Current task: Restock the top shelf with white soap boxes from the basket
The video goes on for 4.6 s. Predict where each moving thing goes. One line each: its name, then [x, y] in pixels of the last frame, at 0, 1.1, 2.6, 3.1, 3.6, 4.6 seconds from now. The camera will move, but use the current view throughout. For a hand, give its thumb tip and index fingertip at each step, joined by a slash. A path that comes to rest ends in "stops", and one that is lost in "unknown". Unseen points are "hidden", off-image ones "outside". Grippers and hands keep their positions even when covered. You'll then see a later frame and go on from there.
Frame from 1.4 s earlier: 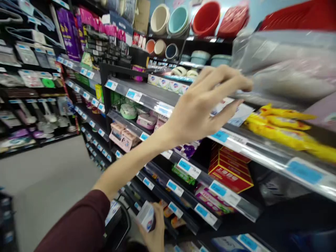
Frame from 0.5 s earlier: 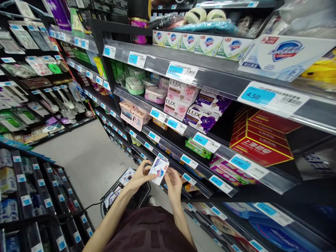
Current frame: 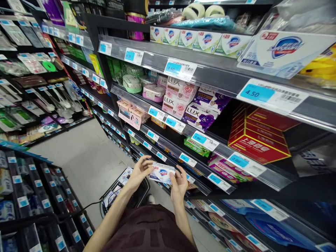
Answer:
white soap box: [162, 173] [156, 178] [214, 69] [283, 33] [290, 42] hidden
left hand: [155, 167]/[153, 159] [154, 169]/[158, 168] [185, 79]/[198, 38] [270, 23]/outside [262, 52]/[274, 31] [115, 207]/[116, 205]
right hand: [170, 174]/[176, 166] [166, 171]/[161, 166] unknown

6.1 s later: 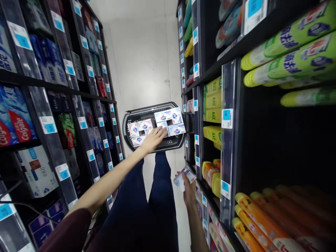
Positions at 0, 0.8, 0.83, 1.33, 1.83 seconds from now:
white soap box: [185, 178] [176, 179] [176, 179] [177, 184] [177, 190]
white soap box: [162, 128] [164, 157] [166, 159] [179, 172] [176, 178]
left hand: [157, 141]/[168, 133] [164, 164]/[160, 154] [166, 166]/[162, 157] [173, 173]/[174, 164] [168, 137]/[169, 129]
right hand: [182, 172]/[181, 171] [175, 178]/[174, 168] [175, 178]/[175, 167] [178, 182]/[177, 173] [179, 187]/[180, 181]

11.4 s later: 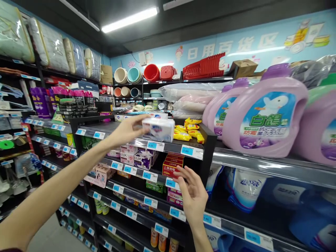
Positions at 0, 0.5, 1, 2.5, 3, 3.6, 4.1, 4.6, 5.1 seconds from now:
white soap box: [159, 129] [156, 119] [159, 120] stops
left hand: [151, 130]/[154, 118] [153, 120]/[153, 113] [128, 119]/[126, 110] outside outside outside outside outside outside
right hand: [180, 179]/[183, 167] [181, 186]/[176, 185] [172, 201]/[173, 195] outside outside outside outside outside outside

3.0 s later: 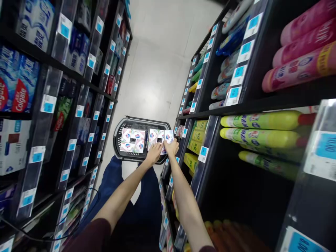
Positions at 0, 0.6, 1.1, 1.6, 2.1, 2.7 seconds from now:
white soap box: [169, 137] [168, 190] hidden hidden hidden hidden
white soap box: [158, 146] [109, 213] outside hidden hidden hidden
left hand: [159, 155]/[164, 145] [110, 214]/[122, 186] unknown
right hand: [165, 141]/[172, 139] [170, 209]/[182, 189] unknown

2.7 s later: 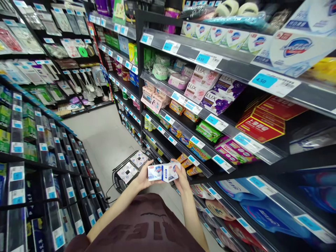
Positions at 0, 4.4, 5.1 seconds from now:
white soap box: [171, 172] hidden outside
left hand: [154, 161]/[163, 168] outside outside

